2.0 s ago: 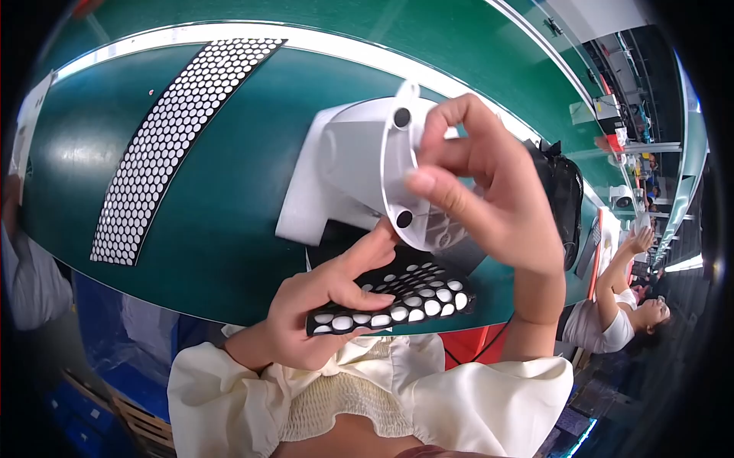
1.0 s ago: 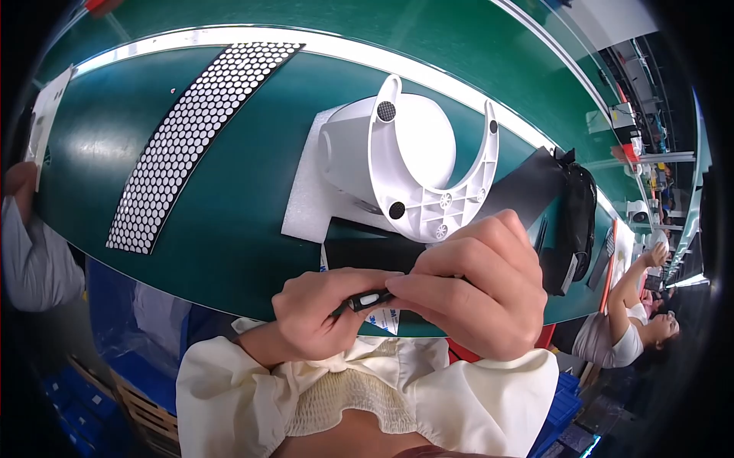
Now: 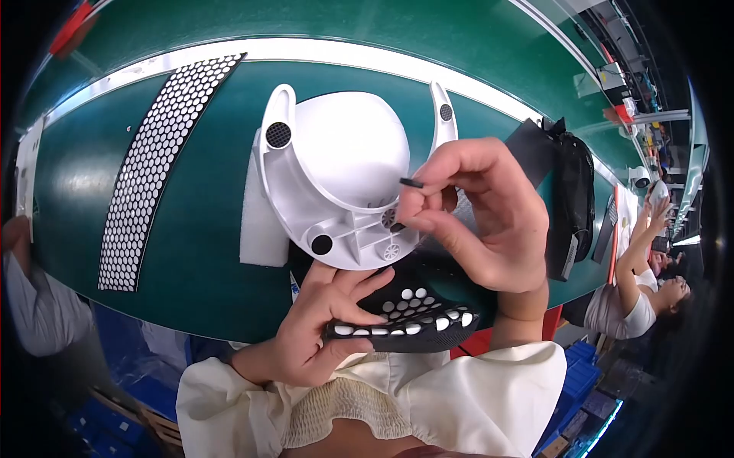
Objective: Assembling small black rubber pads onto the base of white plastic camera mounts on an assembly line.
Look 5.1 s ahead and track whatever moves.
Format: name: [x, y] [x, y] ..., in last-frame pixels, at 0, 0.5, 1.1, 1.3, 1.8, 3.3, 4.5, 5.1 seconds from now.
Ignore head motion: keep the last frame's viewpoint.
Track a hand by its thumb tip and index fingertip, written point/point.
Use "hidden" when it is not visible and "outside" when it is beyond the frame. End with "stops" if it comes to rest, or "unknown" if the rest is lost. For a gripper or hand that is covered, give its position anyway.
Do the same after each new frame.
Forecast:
black sheet of adhesive rubber pads: [404, 318] [401, 316] [398, 314] [395, 324] [387, 318] [395, 327] [391, 325] [394, 321]
small black rubber pad: [411, 182] [399, 200] [402, 242] [378, 249] hidden [374, 260] [363, 256] [365, 256]
left hand: [374, 343]/[380, 320] [359, 343]/[367, 317] [354, 335]/[363, 310] [356, 333]/[364, 312] [348, 345]/[350, 321] [365, 359]/[376, 340] [359, 347]/[368, 332] [355, 346]/[363, 335]
right hand: [417, 221]/[424, 173] [405, 218]/[418, 186] [409, 241]/[427, 230] [409, 255]/[404, 245] [404, 249]/[431, 281] [399, 261]/[399, 258] [394, 262]/[391, 248] [387, 235]/[376, 244]

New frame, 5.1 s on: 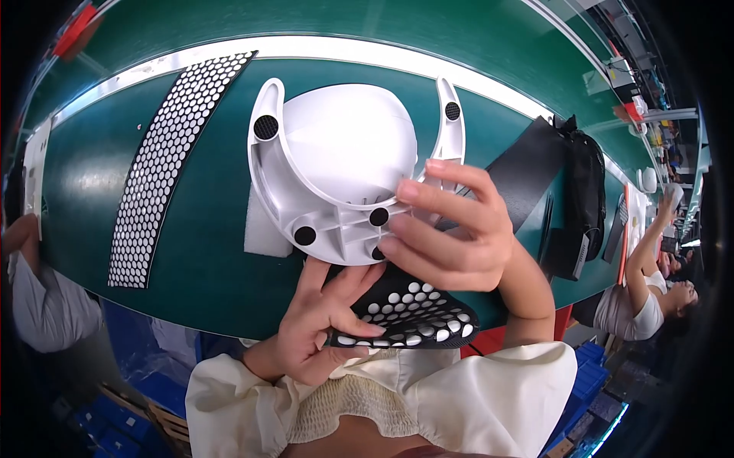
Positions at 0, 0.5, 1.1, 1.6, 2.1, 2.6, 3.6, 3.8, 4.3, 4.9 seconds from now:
black sheet of adhesive rubber pads: [407, 318] [410, 317] [409, 317] [412, 318] [411, 315] [408, 311] [379, 321] [382, 320] [379, 313] [394, 303]
left hand: [367, 344]/[375, 333] [371, 344]/[380, 333] [374, 345]/[381, 332] [375, 347]/[383, 334] [377, 346]/[382, 331] [373, 333]/[382, 315] [372, 324]/[375, 302] [378, 325]/[382, 304] [377, 320]/[373, 297] [387, 334]/[372, 314]
right hand: [400, 231]/[390, 240] [396, 228]/[382, 242] [393, 230]/[387, 244] [398, 236]/[396, 248] [402, 237]/[398, 249] [405, 235]/[388, 242] [417, 324]/[417, 295] [433, 328]/[424, 303] [441, 342]/[426, 339] [457, 206]/[471, 161]

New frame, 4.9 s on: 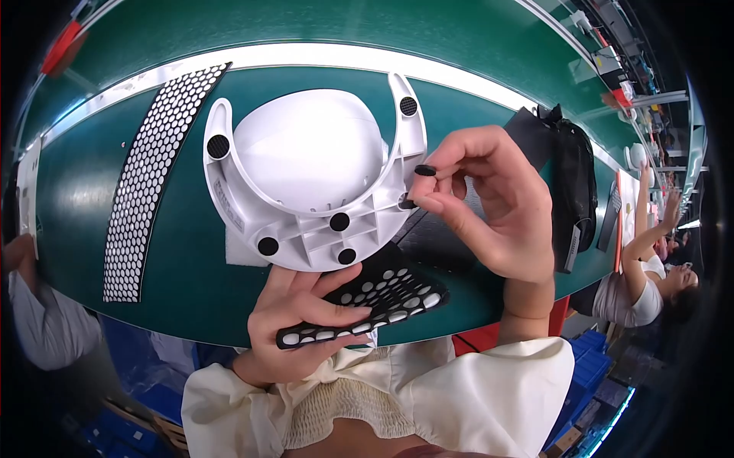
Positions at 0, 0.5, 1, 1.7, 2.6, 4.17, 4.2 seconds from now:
white plastic camera mount: [312, 181] [310, 182] [310, 181] [299, 178] [296, 188] [324, 134] [341, 111]
black sheet of adhesive rubber pads: [373, 307] [369, 304] [365, 301] [349, 305] [355, 307] [333, 313] [332, 315]
small black rubber pad: [339, 222] [339, 222] [339, 222] [339, 222] [339, 222] [284, 213] [287, 201]
small black rubber pad: [346, 256] [346, 256] [346, 256] [346, 256] [346, 256] [297, 241] [304, 230]
small black rubber pad: [407, 204] [404, 205] [403, 202] [388, 205] [388, 205] [383, 217] [399, 206]
small black rubber pad: [425, 169] [422, 173] [419, 180] hidden [391, 94] [369, 42] [391, 14]
left hand: [367, 338]/[351, 318] [363, 336]/[356, 312] [361, 337]/[349, 313] [343, 335]/[329, 312] [346, 335]/[332, 309] [341, 328]/[334, 313] [338, 329]/[331, 314]
right hand: [427, 207]/[437, 161] [425, 207]/[433, 164] [423, 205]/[432, 170] [429, 247]/[410, 184] [401, 183]/[394, 103] [430, 126]/[383, 51] [453, 111]/[403, 29]

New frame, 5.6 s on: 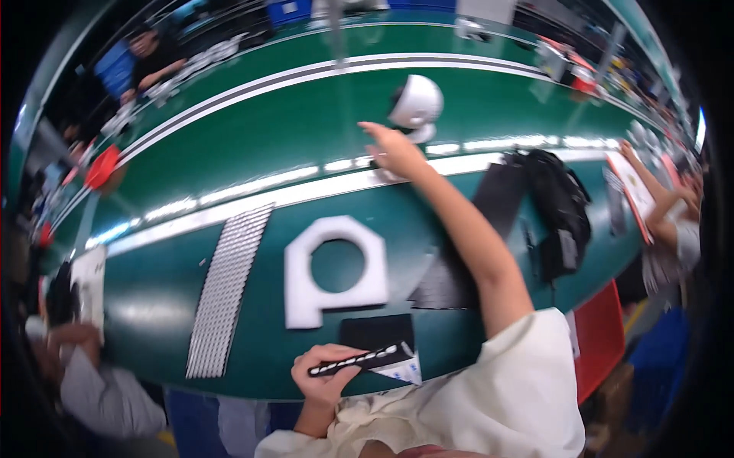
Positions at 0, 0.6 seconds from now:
black sheet of adhesive rubber pads: [361, 361] [262, 331]
left hand: [360, 364]/[344, 357] [236, 331]/[230, 320]
right hand: [372, 150]/[365, 124] [260, 286]/[261, 284]

